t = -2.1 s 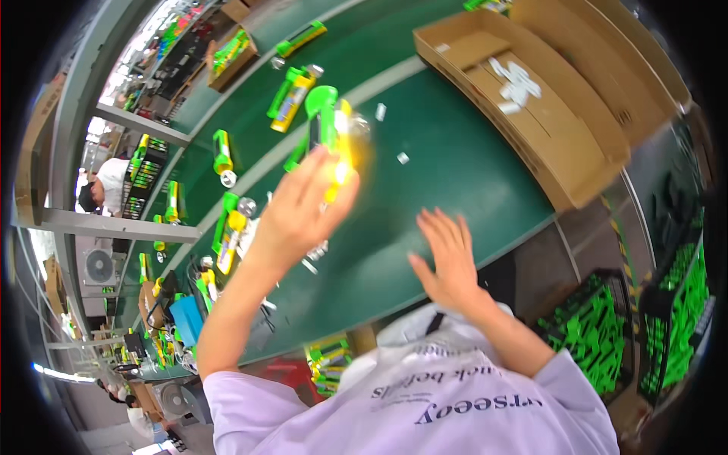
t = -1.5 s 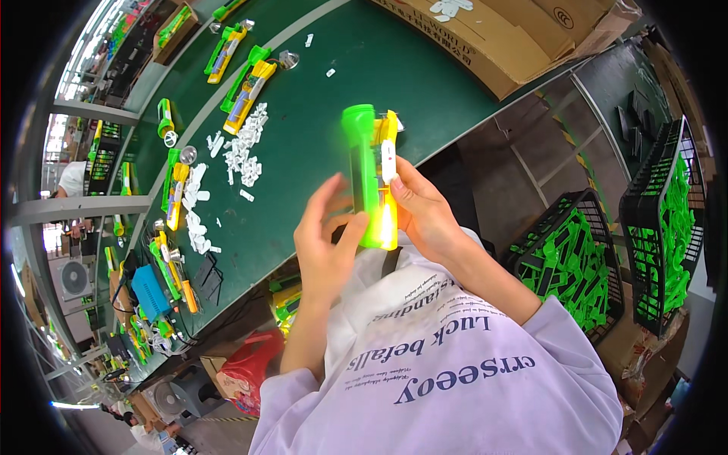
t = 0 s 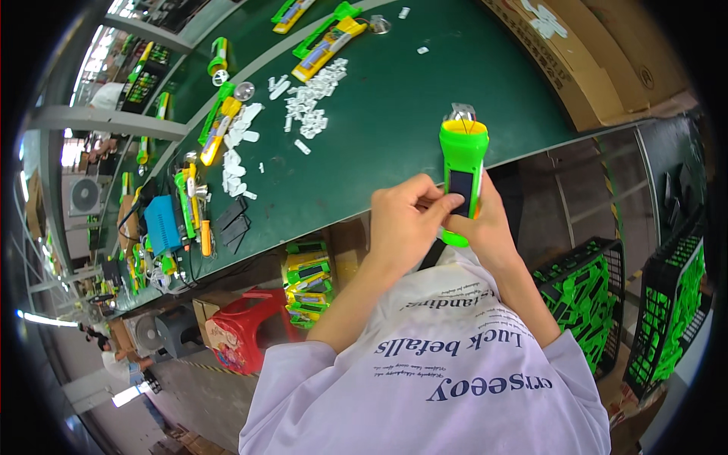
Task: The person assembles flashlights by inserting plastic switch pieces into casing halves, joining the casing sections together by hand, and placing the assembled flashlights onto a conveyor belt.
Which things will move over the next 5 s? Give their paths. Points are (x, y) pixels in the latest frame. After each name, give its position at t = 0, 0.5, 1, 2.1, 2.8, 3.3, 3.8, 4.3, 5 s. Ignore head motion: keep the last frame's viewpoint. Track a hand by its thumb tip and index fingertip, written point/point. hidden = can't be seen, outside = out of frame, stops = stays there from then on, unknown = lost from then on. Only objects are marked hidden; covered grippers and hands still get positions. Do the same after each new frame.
green and yellow flashlight: (462, 180) (480, 177) (482, 179) (475, 189) (476, 189) (458, 181) (451, 179) (449, 174) (491, 191)
white oval plastic side cover: hidden hidden hidden (393, 177) (463, 177) (445, 184) hidden hidden hidden
left hand: (456, 203)/(442, 201) (246, 138)/(240, 134) (256, 143)/(252, 136) (389, 193)/(391, 171) (461, 189)/(461, 168) (470, 182)/(453, 182) (471, 169)/(450, 156) (470, 166)/(441, 139) (323, 120)/(315, 116)
right hand: (445, 219)/(451, 167) (450, 203)/(464, 176) (453, 205)/(468, 178) (451, 224)/(457, 187) (452, 221)/(456, 184) (440, 223)/(446, 200) (438, 220)/(453, 198) (433, 220)/(456, 186) (485, 211)/(467, 206)

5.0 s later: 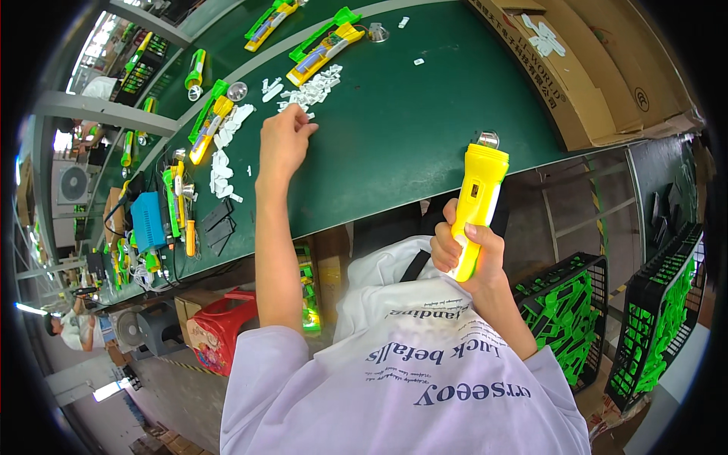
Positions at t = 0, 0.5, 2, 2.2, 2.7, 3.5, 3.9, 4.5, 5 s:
green and yellow flashlight: (478, 207) (469, 211) (454, 221) (458, 220) (449, 219) (397, 217) (281, 62) (209, 77) (178, 88)
left hand: (314, 126)/(306, 121) (449, 200)/(448, 194) (456, 198)/(467, 187) (456, 200)/(470, 187) (447, 199)/(462, 186) (385, 241)/(377, 178) (265, 82)/(258, 90) (210, 44)/(195, 55) (234, 42)/(233, 41)
right hand: (471, 227)/(453, 221) (471, 240)/(451, 228) (436, 245)/(435, 242) (439, 248)/(437, 242) (434, 249)/(435, 246) (447, 222)/(438, 197) (426, 170)/(439, 125) (432, 180)/(442, 152) (433, 176)/(441, 145)

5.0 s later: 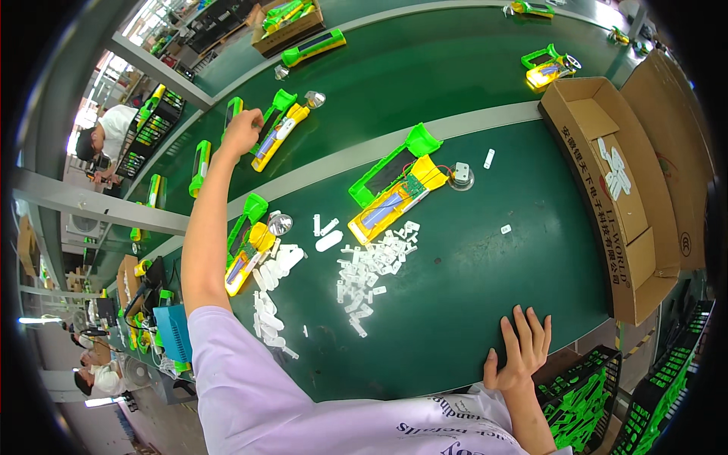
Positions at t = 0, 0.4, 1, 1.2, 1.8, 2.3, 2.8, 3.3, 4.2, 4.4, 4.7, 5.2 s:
green and yellow flashlight: (279, 130) (277, 126) (508, 358) (499, 371) (514, 394) (518, 406) (518, 404) (510, 397) (547, 384) (541, 386) stops
left hand: (264, 124)/(263, 123) (295, 133)/(278, 124) (483, 373)/(489, 327) (472, 351)/(467, 318) (479, 396)/(471, 350) (488, 412)/(490, 373) (493, 409)/(499, 380) (496, 393)/(489, 392) (269, 292)/(263, 281) (269, 305)/(264, 292) (270, 304)/(259, 291) (276, 307)/(270, 303)
right hand: (496, 352)/(508, 321) (496, 353)/(508, 324) (511, 355)/(492, 332) (507, 363)/(490, 343) (524, 375)/(503, 360) (520, 388)/(509, 365) (516, 391)/(509, 366) (490, 406)/(499, 374) (520, 388)/(533, 358) (513, 388)/(527, 360) stops

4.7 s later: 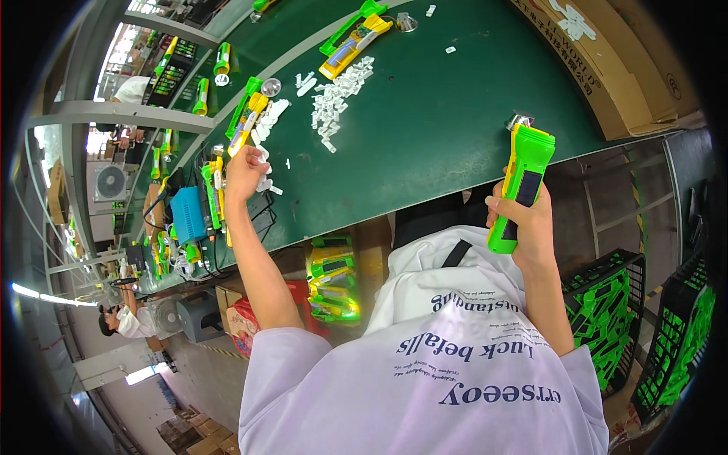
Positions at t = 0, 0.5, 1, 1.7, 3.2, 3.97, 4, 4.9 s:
green and yellow flashlight: (520, 188) (524, 190) (519, 193) (505, 196) (484, 187) (500, 206) (503, 206) (513, 205)
white oval plastic side cover: hidden (266, 159) (325, 168) (488, 185) hidden hidden hidden hidden
left hand: (266, 166)/(257, 157) (270, 163)/(264, 159) (326, 177)/(325, 158) (486, 201)/(481, 171) (505, 190)/(483, 165) (421, 133)/(416, 119) (386, 127)/(379, 117) (478, 180)/(477, 174)
right hand: (492, 200)/(504, 172) (496, 208)/(506, 174) (497, 221)/(499, 177) (479, 228)/(486, 185) (460, 216)/(488, 199) (473, 236)/(472, 222) (483, 234)/(476, 221) (506, 242)/(487, 225)

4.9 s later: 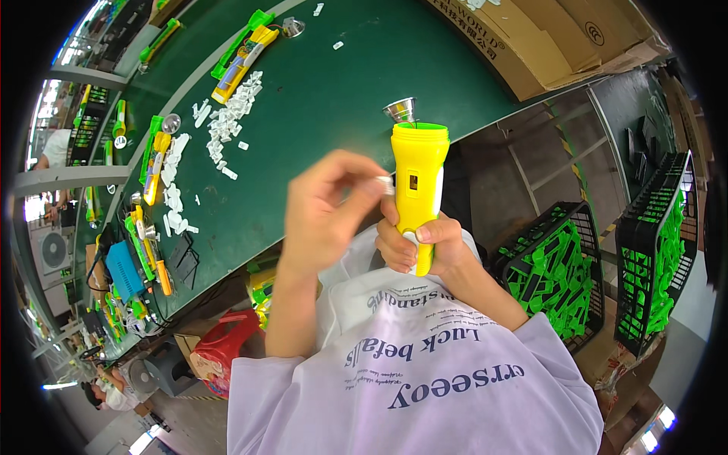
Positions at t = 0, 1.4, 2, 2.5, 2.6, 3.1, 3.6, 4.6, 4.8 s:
green and yellow flashlight: (420, 193) (409, 204) (411, 204) (402, 208) (400, 208) (407, 207) (404, 210) (310, 154) (187, 63)
small white switch piece: (386, 183) (398, 188) (403, 202) (388, 197) (387, 198) (395, 190) (390, 189) hidden hidden
left hand: (374, 177)/(372, 170) (397, 189)/(380, 162) (394, 198)/(385, 191) (382, 194)/(378, 144) (380, 193)/(378, 141) (391, 189)/(405, 173) (390, 189)/(404, 174) (303, 190)/(274, 157) (196, 91)/(181, 109)
right hand: (420, 234)/(397, 220) (408, 242)/(386, 233) (411, 248)/(390, 230) (386, 249)/(385, 239) (384, 250)/(384, 239) (393, 245)/(386, 239) (386, 248)/(391, 249) (369, 167)/(335, 118) (368, 167)/(368, 110)

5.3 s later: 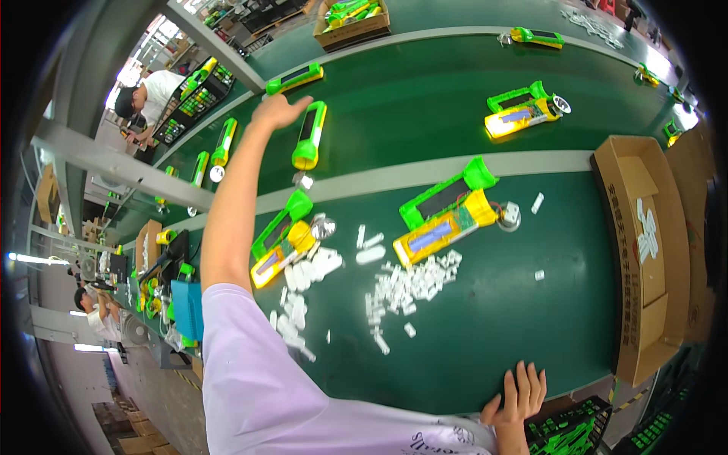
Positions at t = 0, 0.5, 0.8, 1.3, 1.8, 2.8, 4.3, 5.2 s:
green and yellow flashlight: (296, 78) (276, 88) (329, 70) (538, 284) (513, 401) (505, 418) (511, 413) (504, 415)
left hand: (303, 105)/(283, 108) (302, 81)/(311, 68) (333, 81)/(347, 66) (477, 318)/(520, 326) (463, 443)/(485, 448) (486, 443)/(494, 404) (490, 435)/(505, 419) (504, 422)/(494, 415)
right hand: (498, 396)/(510, 372) (497, 402)/(506, 382) (495, 400)/(503, 379) (497, 389)/(510, 368) (522, 401)/(516, 371) (512, 417)/(516, 381) (515, 418)/(503, 398) (477, 423)/(496, 403)

